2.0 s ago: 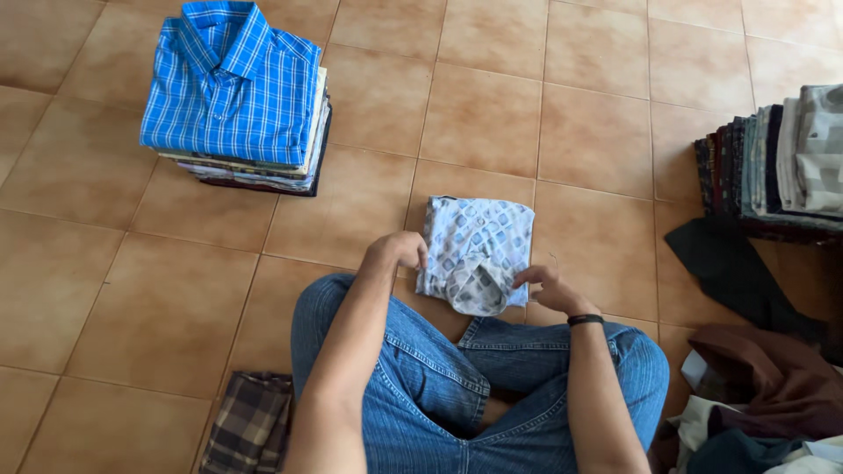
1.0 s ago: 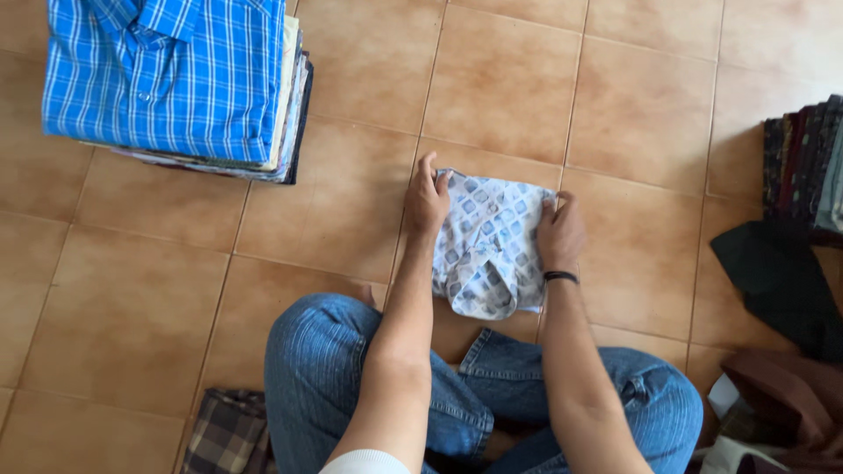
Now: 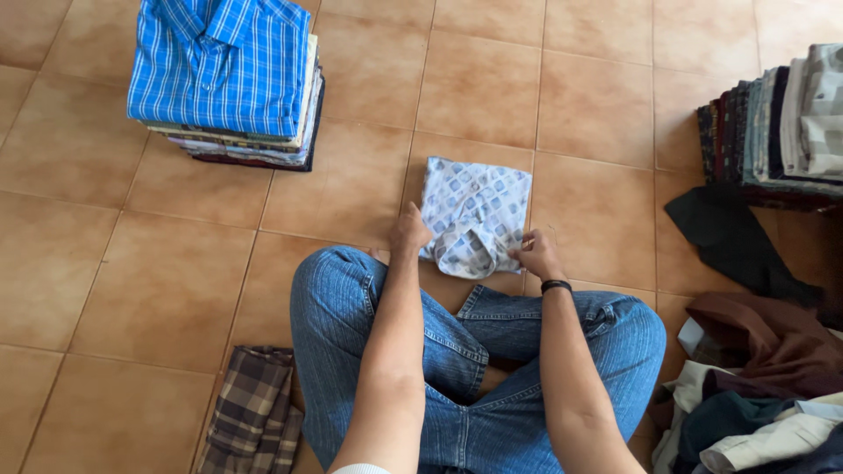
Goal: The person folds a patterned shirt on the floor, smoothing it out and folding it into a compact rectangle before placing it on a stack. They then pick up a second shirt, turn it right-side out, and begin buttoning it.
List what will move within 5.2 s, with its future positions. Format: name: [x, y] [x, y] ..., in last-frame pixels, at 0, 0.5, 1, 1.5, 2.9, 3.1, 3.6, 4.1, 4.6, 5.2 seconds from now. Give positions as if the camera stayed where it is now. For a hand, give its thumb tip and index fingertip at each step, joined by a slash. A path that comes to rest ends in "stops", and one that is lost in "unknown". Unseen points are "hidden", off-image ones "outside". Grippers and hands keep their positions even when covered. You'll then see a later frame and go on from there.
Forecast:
white shirt with blue diamond pattern: [477, 215] [478, 211] [474, 208] [480, 214] [521, 129] [506, 171] [490, 187] [488, 193] [485, 200] [477, 189]
left hand: [423, 227]/[409, 203] [463, 191]/[468, 168] [476, 192]/[472, 163] [439, 190]/[411, 176] [456, 147]/[449, 135] [447, 175]/[430, 159] [441, 182]/[434, 154] [482, 171]/[477, 139] [486, 179]/[484, 151] [494, 230]/[517, 194]
right hand: [511, 253]/[525, 242] [515, 205]/[513, 185] [477, 192]/[485, 167] [510, 210]/[533, 203] [566, 172]/[568, 152] [525, 189]/[525, 176] [523, 206]/[529, 192] [497, 174]/[516, 150] [530, 179]/[532, 170] [519, 210]/[524, 216]

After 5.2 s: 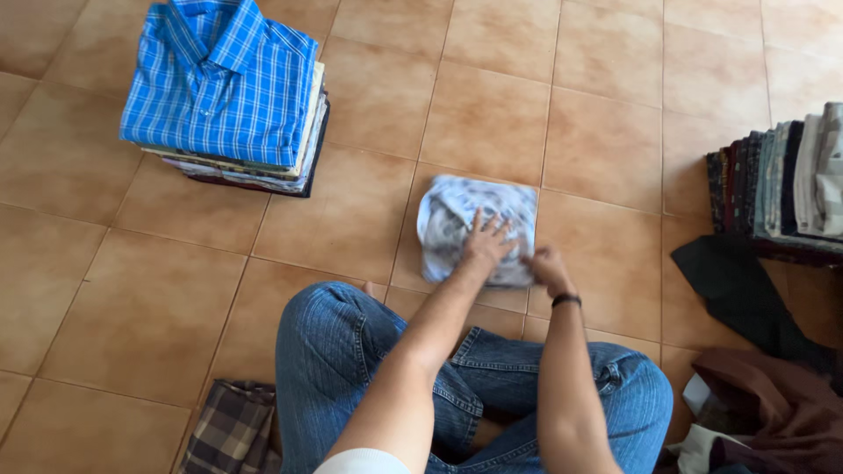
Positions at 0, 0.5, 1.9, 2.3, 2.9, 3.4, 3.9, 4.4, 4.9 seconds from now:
white shirt with blue diamond pattern: [477, 229] [479, 237] [439, 283] [358, 230] [249, 82] [258, 82] [258, 92] [247, 88] [245, 97]
left hand: [492, 274]/[518, 238] [447, 249]/[429, 225] [345, 288]/[364, 241] [284, 207]/[294, 193] [182, 67]/[161, 46] [190, 70]/[172, 51] [179, 82]/[155, 66] [231, 85]/[213, 47] [220, 90]/[204, 59]
right hand: [518, 253]/[524, 259] [527, 239]/[549, 225] [504, 285]/[482, 269] [387, 231]/[377, 197] [288, 95]/[295, 73] [295, 94]/[308, 74] [295, 102]/[317, 79] [224, 78]/[211, 31] [227, 92]/[210, 40]

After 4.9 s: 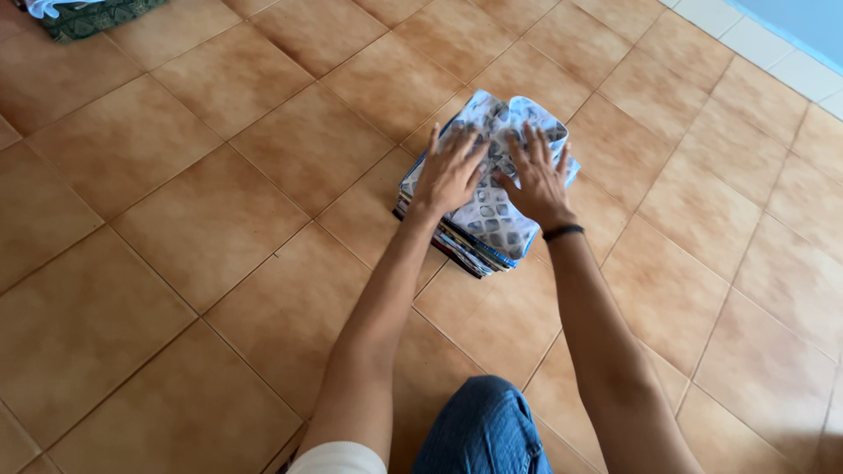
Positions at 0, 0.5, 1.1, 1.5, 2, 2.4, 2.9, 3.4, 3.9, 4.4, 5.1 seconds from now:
left hand: [483, 166]/[486, 138] [411, 283]/[401, 259] outside outside outside outside [631, 470]/[653, 449] [598, 456]/[600, 439] [610, 368]/[600, 322] outside/[617, 423] [730, 468]/[737, 388]
right hand: [494, 174]/[509, 130] [584, 404]/[588, 384] outside outside outside outside outside outside outside outside outside

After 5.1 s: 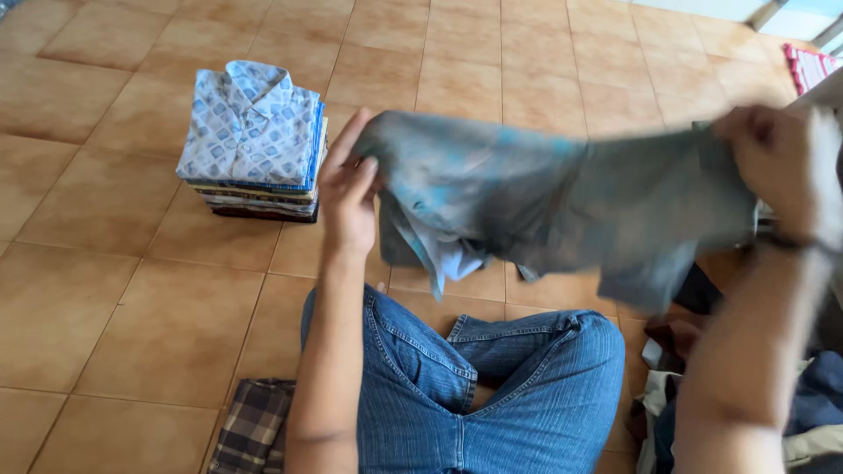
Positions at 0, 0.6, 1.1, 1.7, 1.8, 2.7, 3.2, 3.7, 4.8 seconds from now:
grey and teal patterned shirt: [540, 198] [475, 230] [465, 220] [488, 253] [488, 255] [526, 277] [503, 290] [497, 310] [603, 32]
left hand: [376, 166]/[363, 123] [402, 231]/[393, 209] [465, 283]/[472, 251] [491, 180]/[490, 173] [490, 179]/[489, 171] [515, 196]/[567, 168] [485, 197]/[504, 197] [496, 238]/[497, 229] unknown
right hand: [740, 132]/[733, 133] [495, 283]/[498, 272] [480, 277]/[478, 255] [504, 237]/[520, 219] [504, 235]/[514, 219] [562, 229]/[564, 209] [544, 246]/[541, 240] [541, 258]/[534, 255] outside

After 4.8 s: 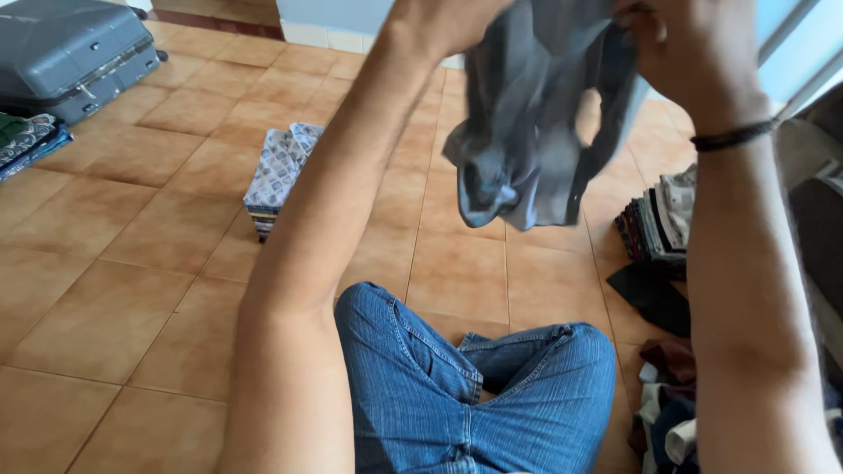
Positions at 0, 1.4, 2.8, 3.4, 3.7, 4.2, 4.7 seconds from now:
grey and teal patterned shirt: [540, 112] [466, 291] stops
right hand: [639, 20]/[612, 28] [469, 262]/[471, 254] [474, 265]/[476, 259] [471, 265]/[471, 254] [475, 264]/[474, 257] [471, 269]/[473, 265] [476, 269]/[475, 270]

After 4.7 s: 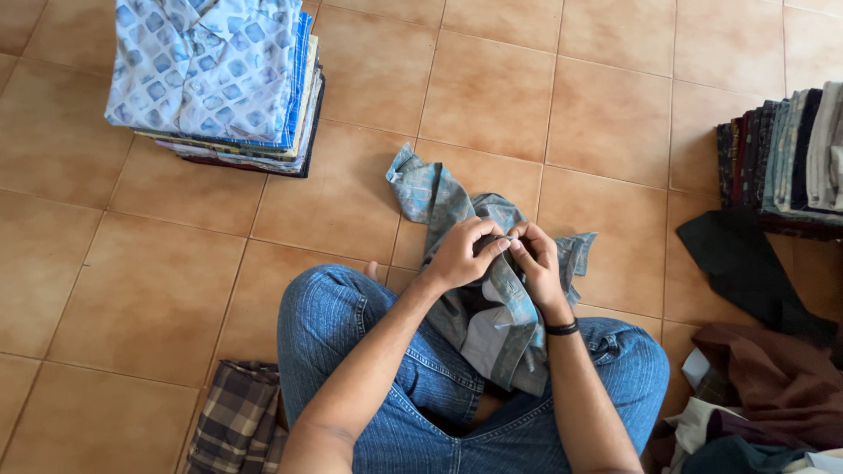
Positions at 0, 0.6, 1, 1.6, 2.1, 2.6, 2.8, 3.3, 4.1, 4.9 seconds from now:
grey and teal patterned shirt: [495, 283] [497, 294] [522, 329] [772, 322] [841, 443] [631, 365] [588, 360] [558, 346] [647, 374] [578, 372]
left hand: [508, 242]/[499, 240] [507, 262]/[503, 251] [513, 283]/[512, 259] [831, 171]/[772, 122] unknown
right hand: [513, 240]/[512, 241] [518, 253]/[519, 243] [594, 281]/[596, 259] unknown

